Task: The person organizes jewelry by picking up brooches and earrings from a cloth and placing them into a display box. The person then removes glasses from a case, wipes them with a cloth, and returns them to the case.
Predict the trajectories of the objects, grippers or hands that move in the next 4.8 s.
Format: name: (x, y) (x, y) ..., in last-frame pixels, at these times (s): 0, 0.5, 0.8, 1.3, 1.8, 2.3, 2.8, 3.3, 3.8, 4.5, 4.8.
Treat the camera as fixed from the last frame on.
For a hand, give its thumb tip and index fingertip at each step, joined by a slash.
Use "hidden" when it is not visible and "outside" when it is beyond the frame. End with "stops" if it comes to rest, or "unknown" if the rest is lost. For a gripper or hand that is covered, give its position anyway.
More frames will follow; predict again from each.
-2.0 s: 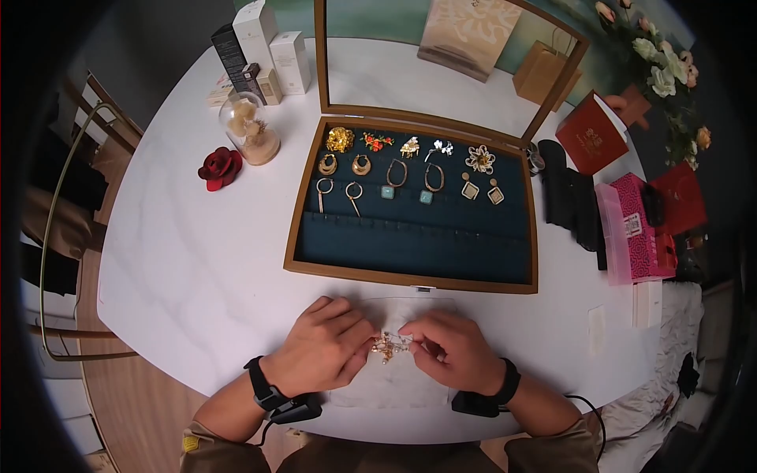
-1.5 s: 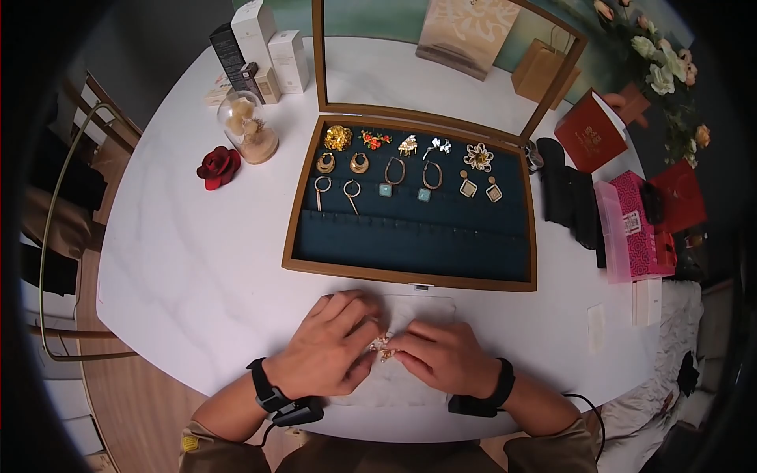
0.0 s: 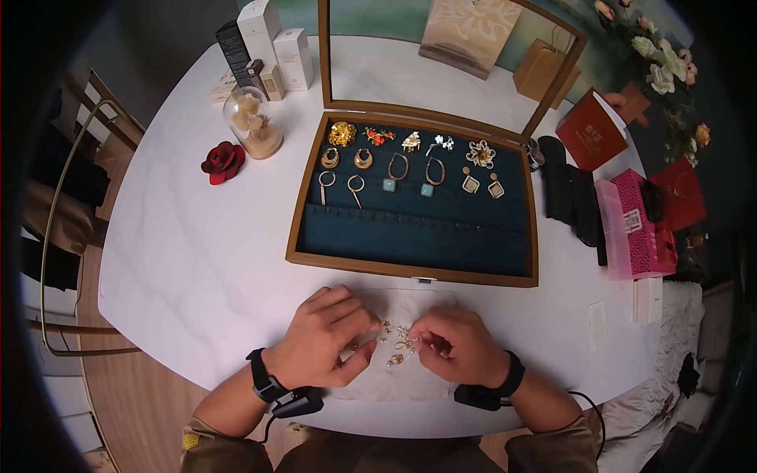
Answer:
small gold drop earring: (401, 344) (403, 346) (402, 348) (395, 352) (394, 358) stops
left hand: (356, 346)/(370, 333) (368, 360)/(381, 340) (377, 360)/(386, 337) (381, 353)/(385, 346) (379, 353)/(383, 350) (386, 361)/(388, 350) (386, 358)/(386, 354) (384, 364)/(387, 357) (382, 356)/(385, 355) (386, 357)/(383, 359) (390, 367)/(392, 365)
right hand: (418, 344)/(417, 337) (410, 349)/(418, 345) (408, 357)/(415, 349) (402, 359)/(404, 348) (407, 360)/(402, 350) (403, 366)/(403, 355) (400, 368)/(401, 354) (401, 365)/(402, 355) (404, 363)/(405, 350) (399, 364)/(400, 356) (400, 365)/(401, 360)

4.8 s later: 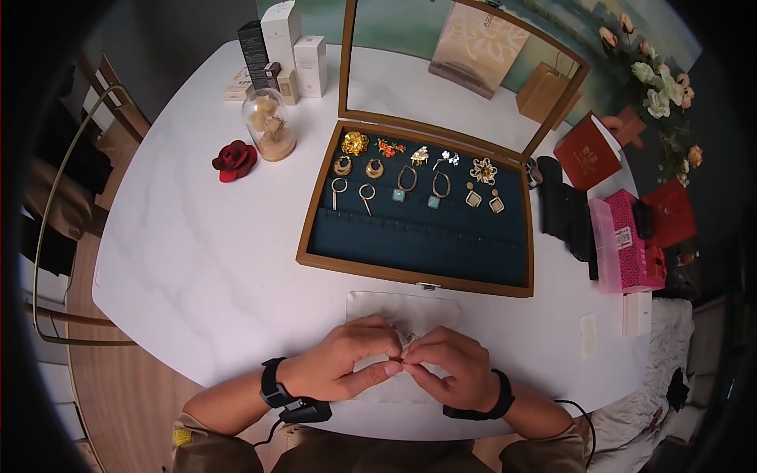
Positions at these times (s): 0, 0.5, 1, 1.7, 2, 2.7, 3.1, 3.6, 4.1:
left hand: (397, 366)/(398, 365) (388, 358)/(393, 357) (388, 356)/(391, 354) (390, 356)/(394, 353) (393, 364)/(394, 361) (392, 367)/(392, 364) (390, 363)/(390, 359) (387, 356)/(387, 353) (389, 356)/(388, 352)

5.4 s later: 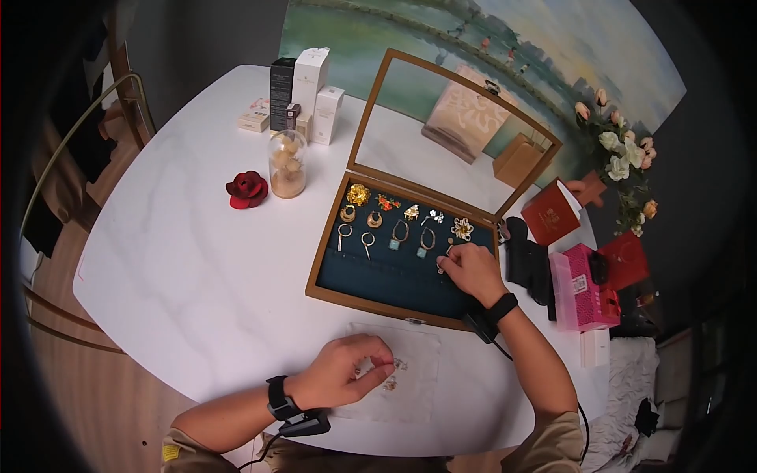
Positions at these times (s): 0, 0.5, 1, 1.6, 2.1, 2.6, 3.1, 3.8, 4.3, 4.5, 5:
right hand: (441, 261)/(452, 268) (442, 268)/(452, 270) (441, 257)/(449, 261) (447, 252)/(449, 254) (443, 256)/(452, 261) (442, 257)/(447, 261) (459, 276)/(467, 290) (404, 386)/(408, 382) (397, 387)/(405, 380) stops

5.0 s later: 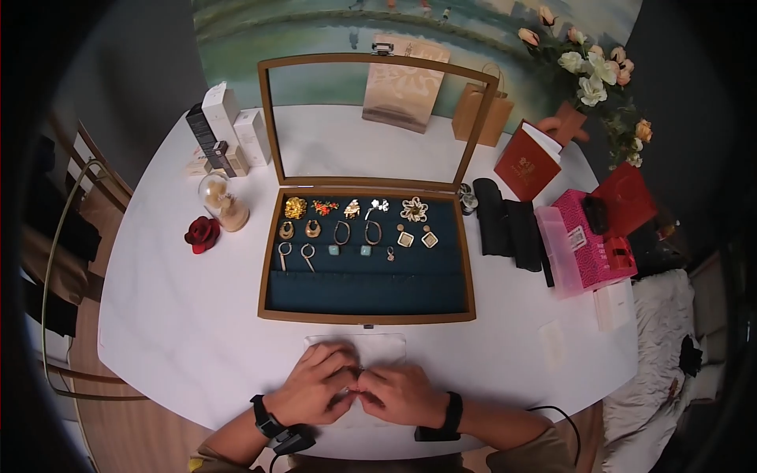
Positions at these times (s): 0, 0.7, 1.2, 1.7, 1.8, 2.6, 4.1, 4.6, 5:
small gold drop earring: (358, 389) (360, 390) (355, 392) (356, 383) (357, 383) (353, 378) (407, 256) stops
left hand: (349, 397)/(354, 384) (353, 388)/(359, 380) (350, 390)/(354, 385) (350, 385)/(353, 381) (350, 384)/(353, 381) (344, 390)/(345, 389) (328, 376)/(328, 373) stops
right hand: (362, 395)/(367, 389) (365, 396)/(368, 388) (358, 395)/(359, 381) (362, 387)/(363, 380) (360, 388)/(361, 380) (362, 393)/(359, 388) (422, 253)/(430, 252) (410, 256)/(422, 255) (410, 251)/(419, 251)

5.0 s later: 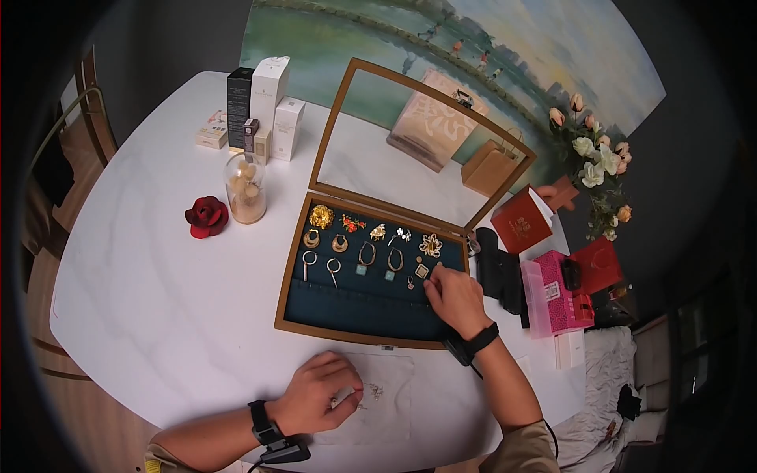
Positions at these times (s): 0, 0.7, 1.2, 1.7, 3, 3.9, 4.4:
left hand: (354, 394)/(356, 391) (326, 382)/(352, 377) (342, 375)/(345, 374) (332, 378)/(336, 373) (347, 384)/(346, 380) (356, 384)/(357, 385) (352, 378)/(356, 380)
right hand: (429, 283)/(436, 284) (417, 375)/(421, 371) (393, 386)/(395, 384) (396, 393)/(399, 387) (393, 385)/(394, 383) (392, 380)/(392, 371) (367, 395)/(371, 378)

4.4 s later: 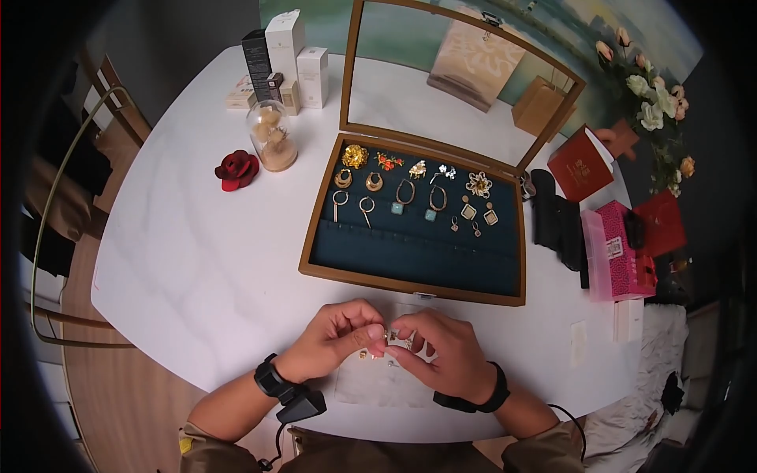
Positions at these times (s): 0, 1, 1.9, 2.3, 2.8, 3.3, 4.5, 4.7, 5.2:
small gold hoop earring: (387, 332) (386, 344) (493, 239) (489, 245) (483, 270) (499, 240) (494, 230) stops
right hand: (392, 350)/(396, 331) (393, 350)/(391, 341) (497, 243)/(500, 235) (495, 253)/(496, 241) (492, 277)/(490, 267) (504, 246)/(506, 236) (499, 235)/(504, 231) stops

